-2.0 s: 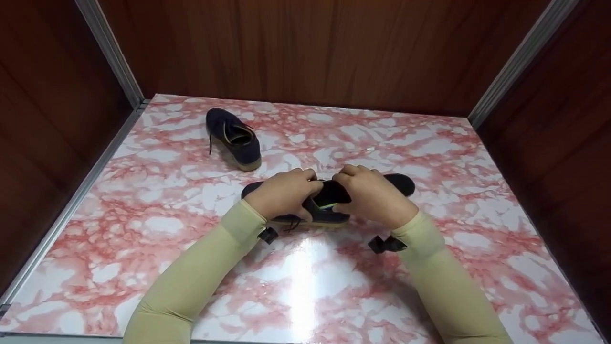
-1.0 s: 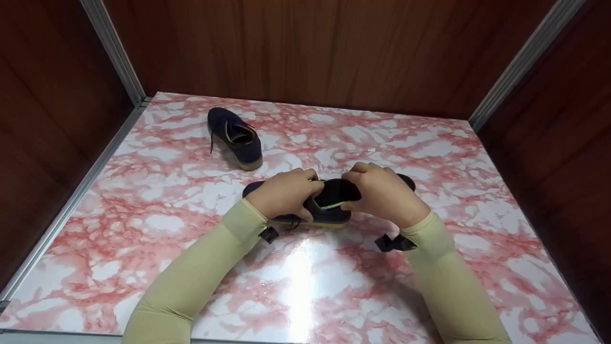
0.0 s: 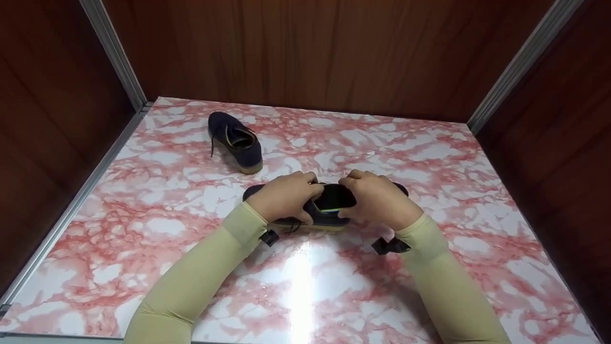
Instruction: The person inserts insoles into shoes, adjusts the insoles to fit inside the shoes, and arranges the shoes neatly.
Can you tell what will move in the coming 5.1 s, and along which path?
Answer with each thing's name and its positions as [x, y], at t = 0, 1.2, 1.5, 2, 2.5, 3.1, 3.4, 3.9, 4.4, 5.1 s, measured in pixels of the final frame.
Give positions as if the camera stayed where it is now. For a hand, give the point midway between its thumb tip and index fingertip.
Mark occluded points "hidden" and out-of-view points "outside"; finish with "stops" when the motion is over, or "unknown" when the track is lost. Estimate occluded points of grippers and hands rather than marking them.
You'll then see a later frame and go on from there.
black insole with green edge: [351, 195] [347, 194] [345, 196] [344, 196] [343, 196] [339, 197] [339, 197] [340, 197] [338, 197] [335, 198]
right hand: [345, 200] [348, 198] [349, 200] [362, 200] [358, 197] [354, 199] [356, 199] [361, 200] [357, 200] [352, 202]

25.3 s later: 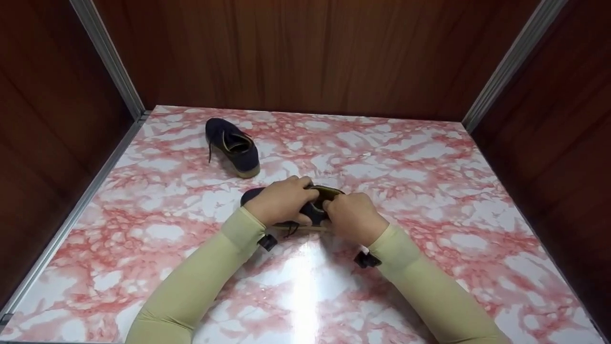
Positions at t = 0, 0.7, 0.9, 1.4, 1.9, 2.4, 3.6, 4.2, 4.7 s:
navy lace-up shoe: [298, 209] [298, 210] [298, 210] [298, 210] [298, 210] [298, 210] [300, 206] [309, 197] [310, 198]
left hand: [318, 210] [318, 210] [318, 210] [319, 210] [318, 210] [317, 211] [320, 208] [320, 202] [314, 196]

